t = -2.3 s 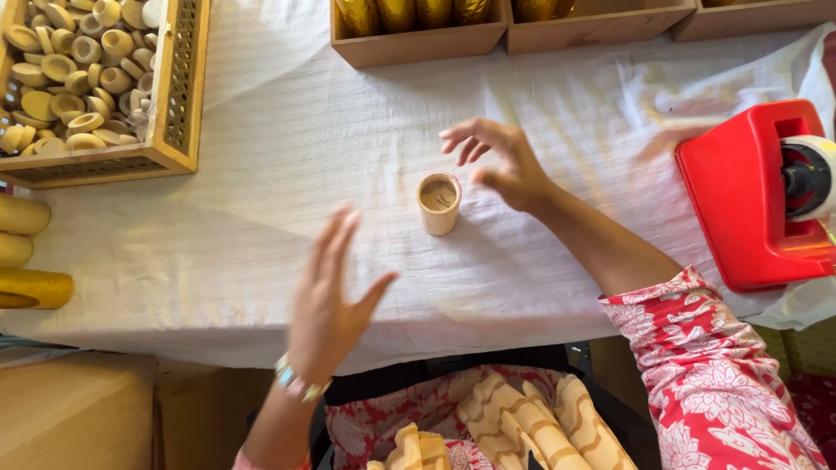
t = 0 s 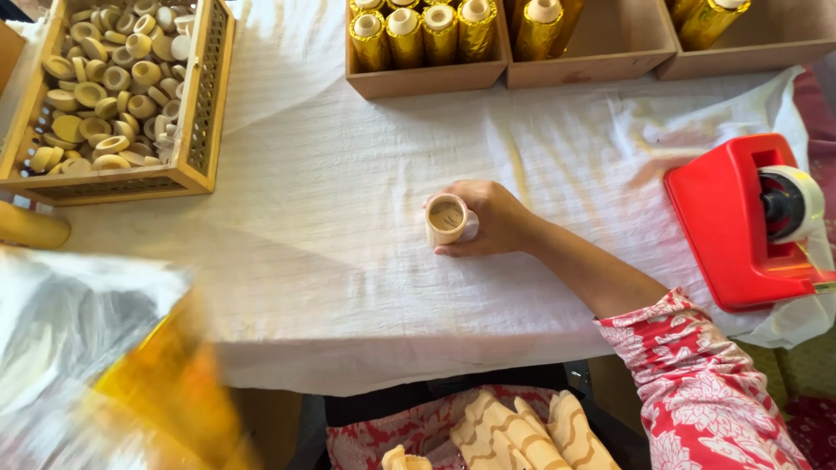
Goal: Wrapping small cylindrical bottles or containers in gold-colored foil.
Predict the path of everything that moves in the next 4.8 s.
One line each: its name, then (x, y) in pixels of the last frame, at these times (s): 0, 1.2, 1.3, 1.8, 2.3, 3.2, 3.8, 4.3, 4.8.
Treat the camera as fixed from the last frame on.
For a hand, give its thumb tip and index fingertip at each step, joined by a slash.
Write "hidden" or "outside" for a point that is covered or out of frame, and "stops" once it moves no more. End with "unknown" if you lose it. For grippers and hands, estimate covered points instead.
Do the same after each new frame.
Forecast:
pale wooden cylindrical container: (448, 219) (555, 119) (513, 137) (468, 182) (451, 203) (443, 217) (442, 222) stops
gold and silver foil sheet: (111, 366) (472, 179) (467, 181) (467, 187) (478, 161) (468, 161) (468, 174) (467, 164) (455, 174)
left hand: (267, 442)/(273, 412) (465, 219)/(468, 210) (456, 200)/(455, 181) (430, 237)/(429, 176) (448, 237)/(439, 165) (414, 191)/(419, 166) (412, 194)/(415, 171) (411, 190)/(414, 173) (424, 235)/(423, 211)
right hand: (440, 254)/(430, 212) (535, 134)/(585, 100) (496, 152)/(536, 117) (469, 204)/(478, 158) (462, 225)/(450, 184) (449, 240)/(441, 199) (447, 244)/(441, 207) (447, 251)/(439, 212) (447, 251)/(436, 209)

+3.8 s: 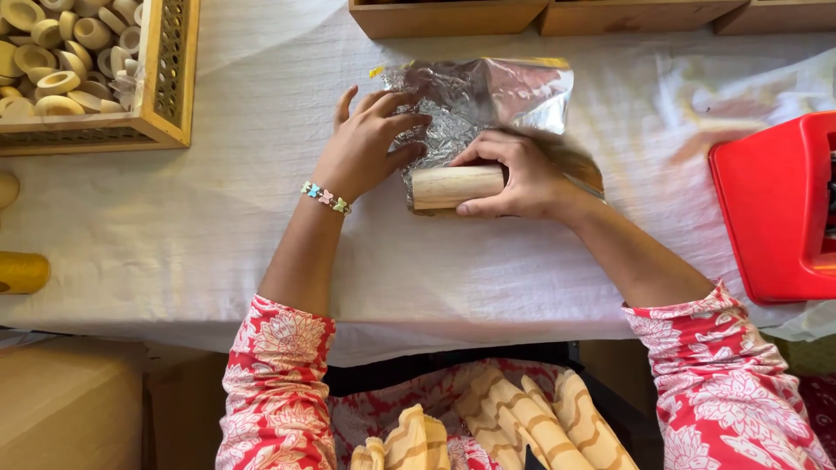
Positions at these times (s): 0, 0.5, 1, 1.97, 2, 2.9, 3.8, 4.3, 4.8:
pale wooden cylindrical container: (457, 187) (457, 192) (454, 188) (446, 191) (446, 191) (447, 166) (447, 166) (446, 170) (445, 176)
gold and silver foil sheet: (489, 131) (489, 119) (478, 131) (485, 116) (485, 115) (488, 139) (493, 109) stops
left hand: (422, 151)/(426, 124) (422, 147)/(425, 126) (440, 204)/(438, 175) (443, 187)/(438, 168) (443, 187)/(438, 168) (434, 189)/(431, 151) (427, 167)/(425, 150) (427, 174)/(427, 150) (418, 129)/(427, 131)
right hand: (463, 213)/(456, 170) (462, 220)/(453, 174) (461, 221)/(450, 171) (463, 211)/(465, 196) (461, 210)/(464, 196) (475, 175)/(472, 155) (470, 182)/(468, 174) (473, 189)/(462, 158) (471, 192)/(459, 164)

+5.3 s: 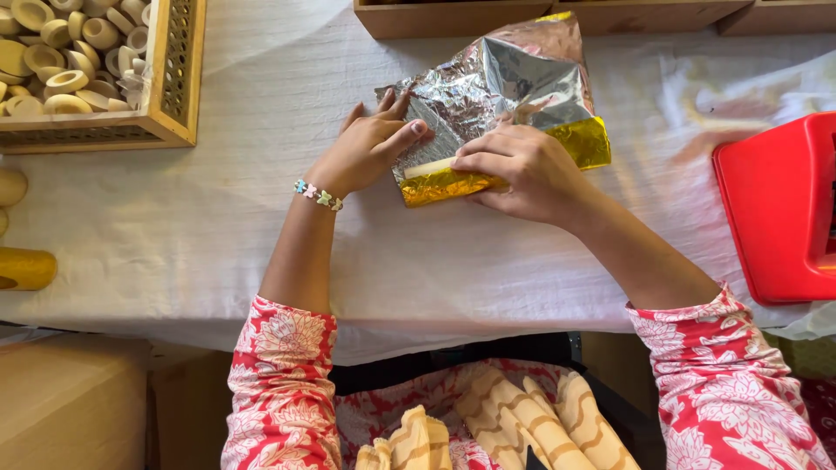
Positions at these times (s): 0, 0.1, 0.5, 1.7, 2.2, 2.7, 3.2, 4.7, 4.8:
pale wooden cylindrical container: (447, 179) (444, 185) (445, 184) (448, 176) (446, 184) (445, 185) (446, 179) (444, 151) (443, 157)
gold and silver foil sheet: (496, 112) (500, 122) (500, 128) (497, 137) (491, 146) (489, 158) (487, 157) (485, 144) (485, 149)
left hand: (418, 125)/(431, 135) (421, 129)/(426, 137) (431, 153)/(410, 143) (420, 186)/(422, 157) (414, 180)/(414, 162) (407, 129)/(406, 125) (424, 201)/(436, 165) (417, 174)/(429, 134) (418, 177)/(428, 138)
right hand: (474, 195)/(458, 166) (471, 204)/(457, 170) (466, 203)/(460, 166) (468, 200)/(462, 154) (474, 200)/(467, 156) (473, 206)/(464, 161) (473, 198)/(471, 159) (478, 179)/(474, 130) (481, 177)/(473, 136)

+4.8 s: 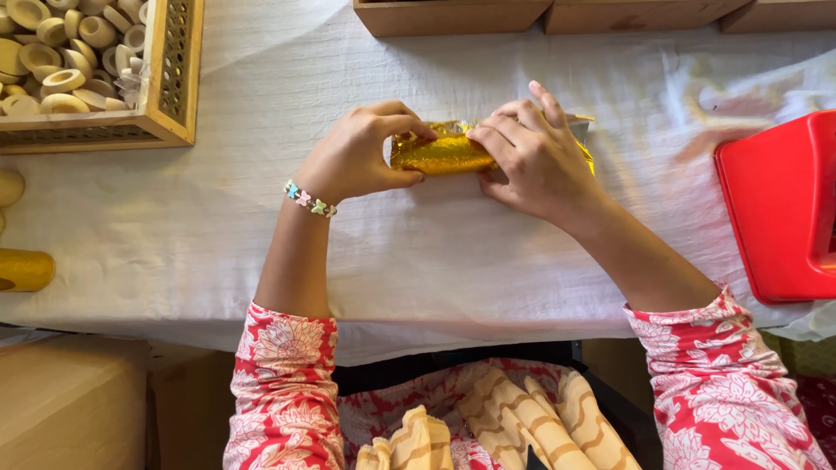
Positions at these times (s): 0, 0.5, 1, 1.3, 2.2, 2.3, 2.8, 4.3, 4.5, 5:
pale wooden cylindrical container: (444, 154) (444, 167) (446, 150) (446, 143) (447, 134) (448, 133) (453, 139) stops
gold and silver foil sheet: (486, 146) (488, 160) (490, 142) (490, 135) (489, 130) (489, 128) (495, 133) (510, 139) stops
left hand: (419, 174)/(429, 135) (421, 182)/(436, 150) (423, 162)/(425, 137) (420, 165)/(427, 125) (419, 135)/(429, 131) (418, 134)/(429, 130) (426, 161)/(437, 133) stops
right hand: (482, 175)/(474, 133) (485, 186)/(472, 139) (486, 176)/(478, 132) (486, 168)/(478, 120) (483, 152)/(482, 132) (480, 164)/(481, 131) (492, 162)/(491, 128) (611, 78)/(615, 72) (597, 103)/(597, 87) (585, 152)/(577, 90)

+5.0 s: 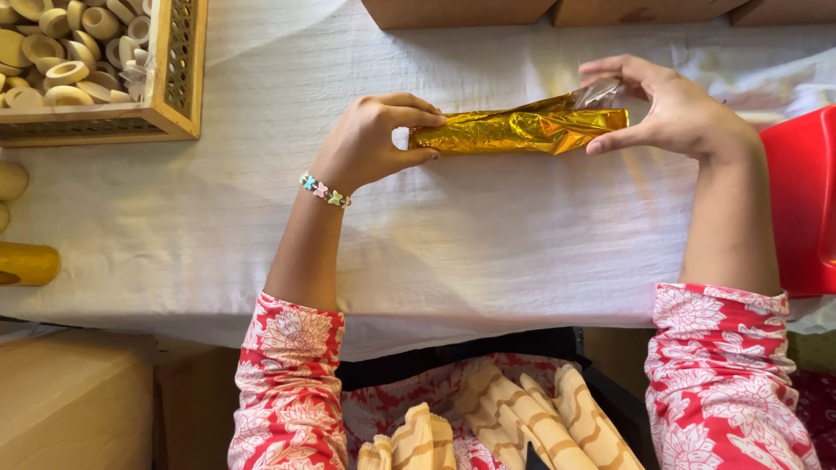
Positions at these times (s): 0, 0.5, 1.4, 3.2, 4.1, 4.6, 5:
pale wooden cylindrical container: (462, 133) (463, 134) (464, 134) (485, 124) (480, 126) (474, 133) (472, 135)
gold and silver foil sheet: (517, 128) (519, 128) (521, 130) (543, 118) (536, 119) (531, 130) (530, 132)
small piece of clear tape: hidden hidden hidden hidden (680, 238) (478, 124) (478, 126)
left hand: (434, 153)/(442, 124) (434, 153)/(442, 123) (436, 154)/(443, 124) (457, 143)/(467, 111) (449, 149)/(457, 115) (456, 148)/(451, 138) (456, 146)/(451, 139)
right hand: (592, 144)/(584, 80) (605, 76)/(607, 61) (600, 103)/(616, 97) unknown

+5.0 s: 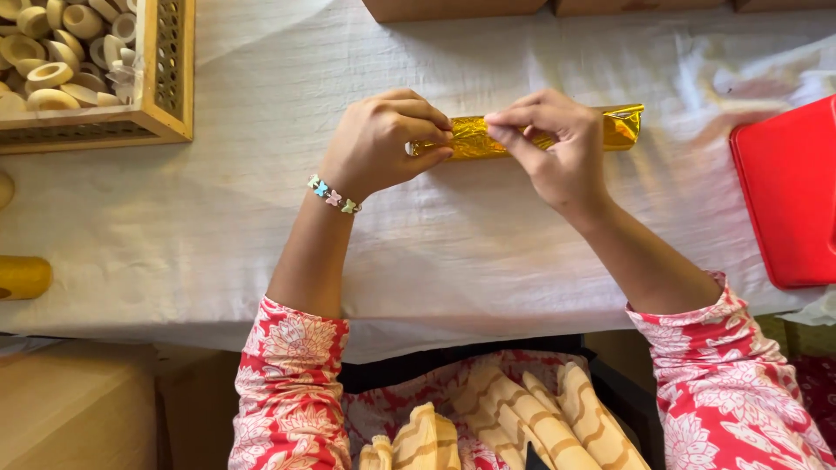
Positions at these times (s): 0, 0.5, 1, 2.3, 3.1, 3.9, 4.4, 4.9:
pale wooden cylindrical container: (464, 137) (460, 140) (460, 140) (467, 145) (456, 98) (475, 138) (478, 152) (478, 152)
gold and silver foil sheet: (522, 133) (522, 136) (523, 137) (521, 143) (486, 55) (486, 73) (488, 73) (457, 116)
left hand: (449, 148)/(443, 141) (448, 151)/(441, 147) (450, 152)/(440, 146) (460, 165)/(449, 134) (451, 139)/(437, 94) (461, 183)/(461, 130) (447, 113)/(448, 94) (471, 143)/(463, 111)
right hand: (493, 126)/(490, 122) (473, 148)/(472, 140) (472, 143)/(472, 135) (475, 144)/(498, 96) (520, 152)/(539, 134) (568, 76)/(573, 61) (512, 123)/(506, 102) (492, 126)/(498, 121)

